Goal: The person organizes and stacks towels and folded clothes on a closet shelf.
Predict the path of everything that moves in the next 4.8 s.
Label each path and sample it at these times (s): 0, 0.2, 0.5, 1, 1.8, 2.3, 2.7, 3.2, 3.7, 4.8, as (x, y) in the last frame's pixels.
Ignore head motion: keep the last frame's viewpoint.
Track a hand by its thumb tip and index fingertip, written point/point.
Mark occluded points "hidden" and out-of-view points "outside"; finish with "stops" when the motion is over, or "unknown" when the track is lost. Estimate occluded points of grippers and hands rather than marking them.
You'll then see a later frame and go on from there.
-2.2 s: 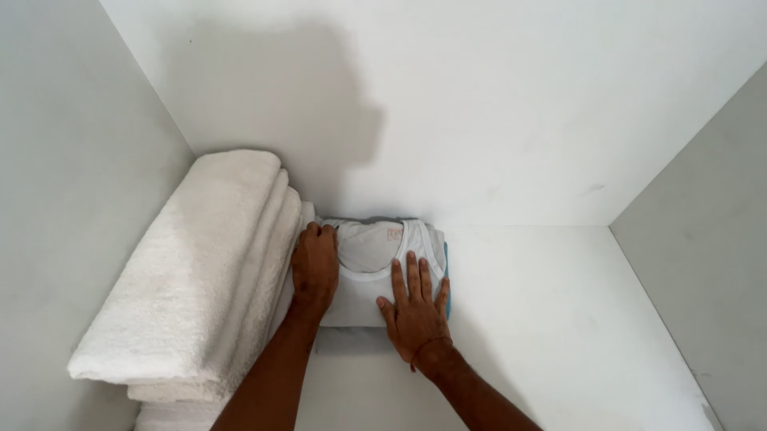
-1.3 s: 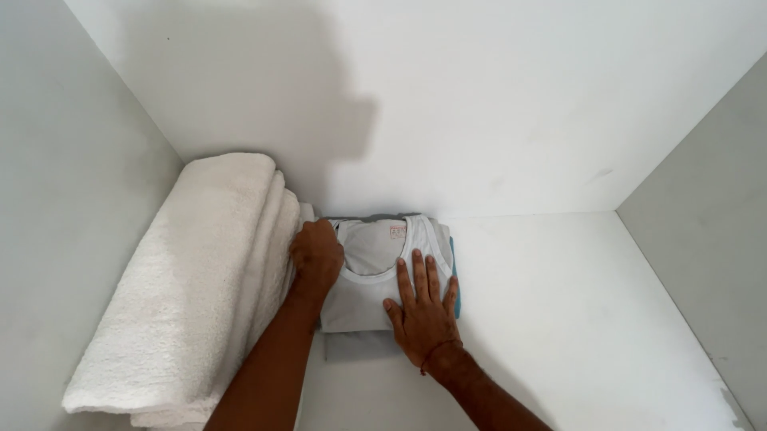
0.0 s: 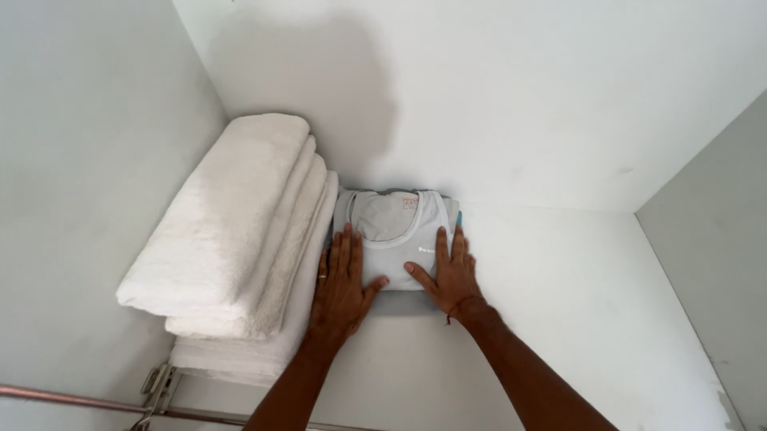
left hand: (382, 274)/(351, 232) (384, 307)/(354, 254) (357, 316)/(336, 279) (335, 320)/(330, 305) (366, 385)/(384, 358) outside outside unknown
right hand: (406, 266)/(445, 228) (390, 287)/(413, 233) (410, 305)/(399, 262) (418, 320)/(412, 311) outside/(495, 403) outside unknown

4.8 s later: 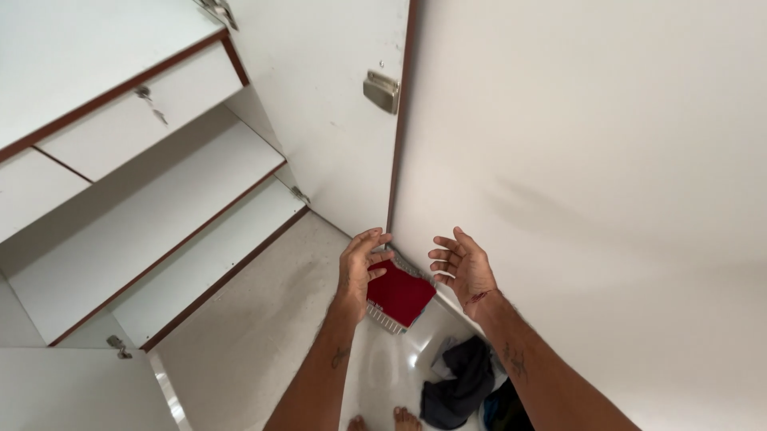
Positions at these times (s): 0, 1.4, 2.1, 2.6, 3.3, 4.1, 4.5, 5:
red folded T-shirt with white lettering: (397, 291) (396, 291) (367, 276) (260, 194) outside outside outside outside
left hand: (376, 231)/(382, 232) (376, 297)/(372, 303) (347, 277)/(351, 274) (216, 233)/(209, 212) outside outside outside outside
right hand: (456, 226)/(435, 242) (406, 314)/(407, 321) (404, 280)/(400, 280) (332, 180)/(317, 156) (18, 70)/outside outside outside outside

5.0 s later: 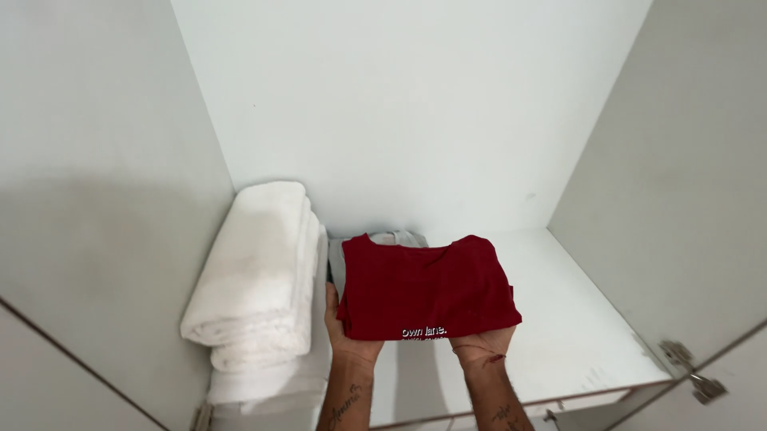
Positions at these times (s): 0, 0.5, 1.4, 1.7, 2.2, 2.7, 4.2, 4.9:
red folded T-shirt with white lettering: (425, 287) (409, 256) (395, 239) (391, 246) (392, 245) (384, 246) stops
left hand: (331, 284)/(364, 264) (325, 251)/(355, 236) (361, 221)/(349, 213) (354, 229)/(350, 217) (376, 231)/(363, 219) (386, 241)/(362, 226) (381, 309)/(375, 281) (371, 303)/(382, 303)
right hand: (503, 282)/(480, 266) (475, 239)/(454, 228) (434, 210)/(426, 214) (417, 216)/(423, 218) (412, 221)/(422, 203) (395, 238)/(418, 218) (397, 294)/(398, 278) (459, 300)/(437, 307)

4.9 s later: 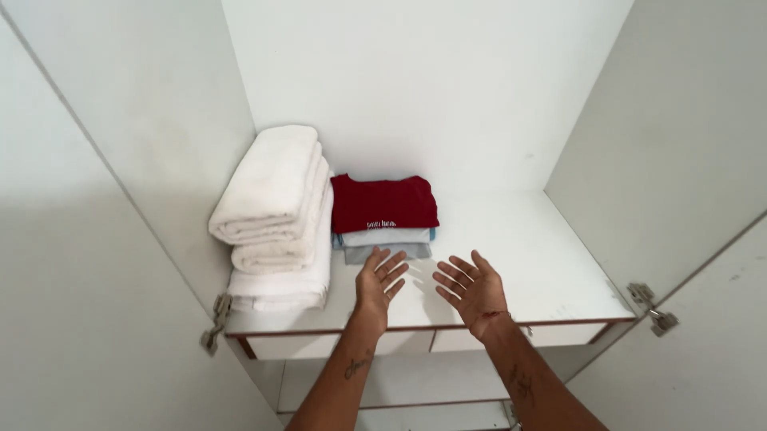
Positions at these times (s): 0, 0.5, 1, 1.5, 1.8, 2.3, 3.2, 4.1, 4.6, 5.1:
left hand: (378, 249)/(391, 252) (419, 310)/(429, 304) outside/(495, 417) outside outside outside outside outside outside outside
right hand: (474, 253)/(450, 260) (539, 321)/(494, 317) outside outside outside unknown

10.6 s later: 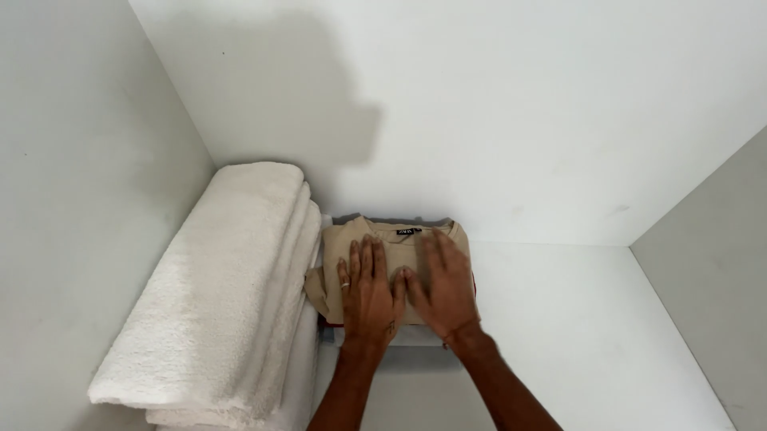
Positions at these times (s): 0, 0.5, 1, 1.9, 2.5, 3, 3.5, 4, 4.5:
beige folded T-shirt: (395, 273) (395, 277) (395, 277) (391, 284) (393, 289) (407, 287) stops
left hand: (399, 271)/(373, 241) (393, 275)/(357, 239) (362, 270)/(335, 267) (348, 282)/(337, 297) (369, 287)/(342, 278) (392, 276)/(351, 251) (387, 277)/(354, 249) (382, 285)/(361, 259) (363, 339)/(381, 301)
right hand: (416, 271)/(430, 237) (409, 282)/(427, 248) (411, 287)/(429, 252) (408, 288)/(427, 253) (407, 291)/(426, 257) (410, 293)/(423, 256) (424, 282)/(441, 251) (404, 298)/(423, 258) (435, 332)/(407, 298)

